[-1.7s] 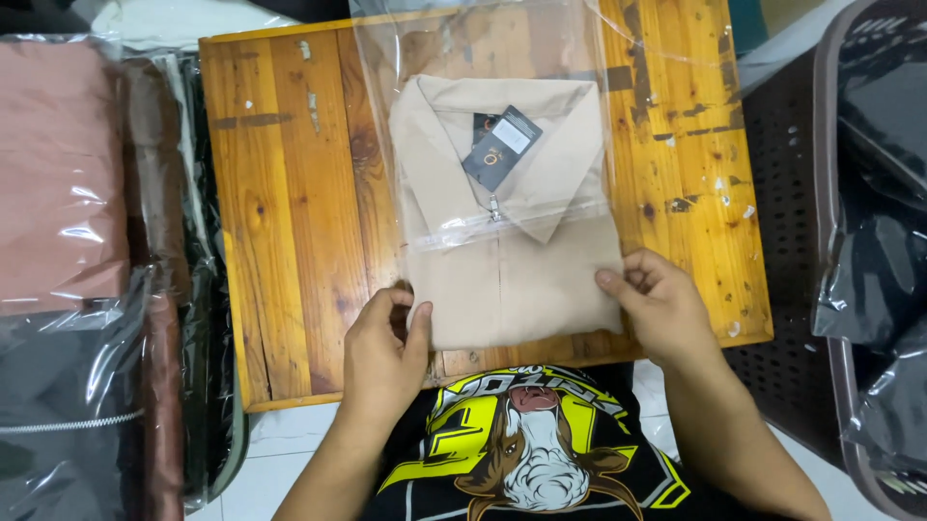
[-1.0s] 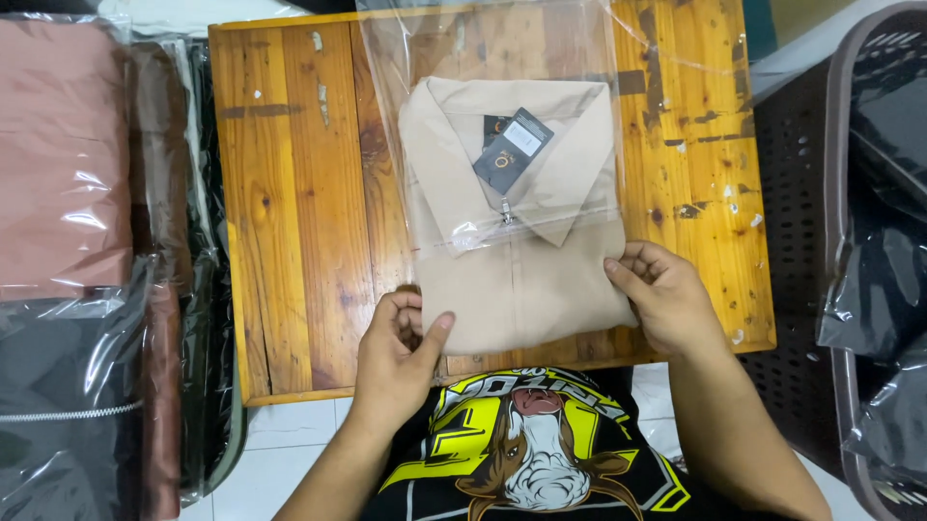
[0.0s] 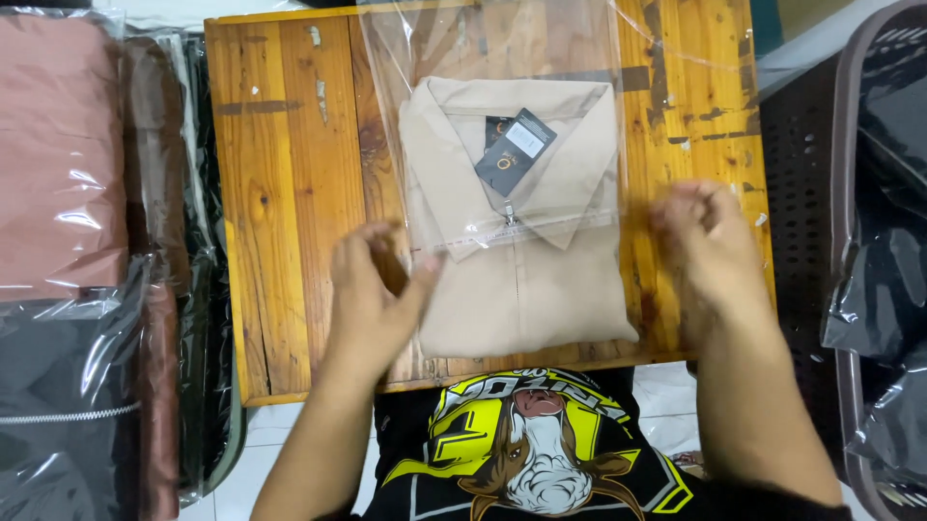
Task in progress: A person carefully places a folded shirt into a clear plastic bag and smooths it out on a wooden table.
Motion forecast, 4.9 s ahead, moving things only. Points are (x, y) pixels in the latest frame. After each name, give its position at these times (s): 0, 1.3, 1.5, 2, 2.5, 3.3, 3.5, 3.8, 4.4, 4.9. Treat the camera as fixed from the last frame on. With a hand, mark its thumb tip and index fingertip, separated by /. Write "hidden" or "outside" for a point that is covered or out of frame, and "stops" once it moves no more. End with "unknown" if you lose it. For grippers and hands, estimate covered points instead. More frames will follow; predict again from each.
folded beige collared shirt: (516, 217) (524, 256) (524, 261) (524, 261) (525, 266) (518, 171) (518, 174) (523, 165) (533, 170) (534, 167)
clear plastic bag: (498, 110) (523, 138) (524, 144) (525, 185) (526, 234) (517, 145) (515, 148) (518, 144) (524, 153) (524, 152)
left hand: (439, 257)/(389, 224) (441, 231)/(428, 213) (441, 245)/(433, 226) (433, 286)/(423, 267) (432, 334)/(438, 306) (460, 312)/(410, 233) (461, 314)/(411, 230) (472, 290)/(416, 227) (495, 292)/(432, 227) (492, 272)/(460, 237)
right hand: (656, 209)/(668, 192) (596, 250)/(626, 202) (602, 262)/(629, 218) (604, 312)/(626, 263) (590, 363)/(636, 292) (583, 302)/(648, 218) (573, 316)/(657, 219) (615, 267)/(610, 261) (555, 269)/(545, 255) (554, 256)/(548, 241)

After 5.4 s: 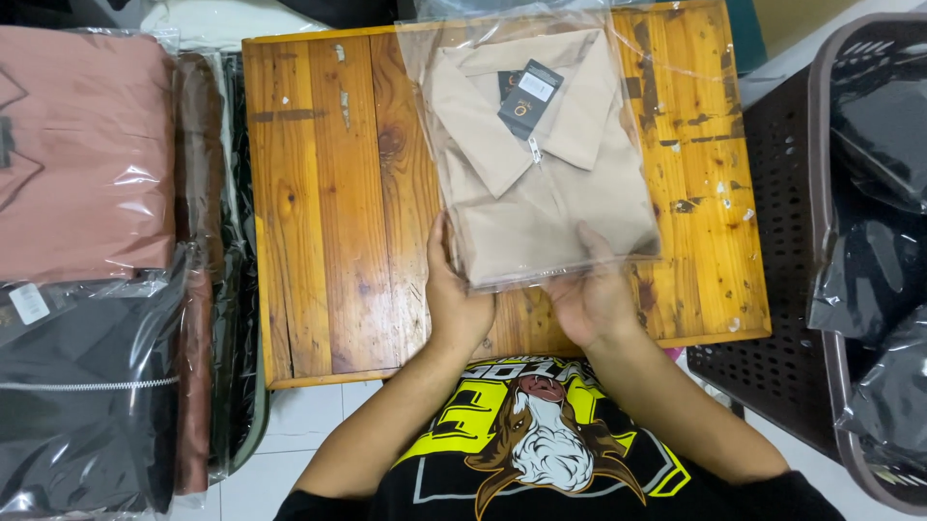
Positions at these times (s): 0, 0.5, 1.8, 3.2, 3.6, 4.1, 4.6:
folded beige collared shirt: (537, 155) (530, 129) (532, 135) (524, 139) stops
left hand: (501, 264)/(439, 217) (507, 283)/(462, 211) (510, 326)/(511, 295) (546, 190)/(504, 112) (541, 192)/(501, 119) (541, 192)/(496, 119) (467, 236)/(419, 181)
right hand: (579, 223)/(566, 208) (561, 185)/(562, 175) (595, 313)/(588, 313) (535, 154)/(549, 92) (520, 172)/(542, 98) (521, 171)/(545, 96) (521, 290)/(512, 221)

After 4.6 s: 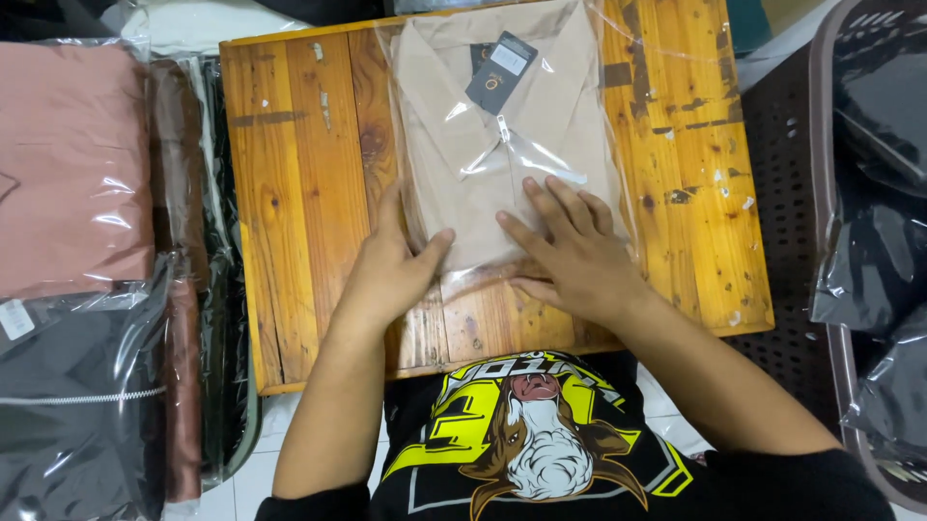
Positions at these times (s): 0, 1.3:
folded beige collared shirt: (507, 139) (483, 178)
clear plastic bag: (507, 146) (498, 171)
left hand: (450, 236)/(402, 181) (367, 215)/(354, 169)
right hand: (511, 290)/(499, 219) (666, 135)/(654, 92)

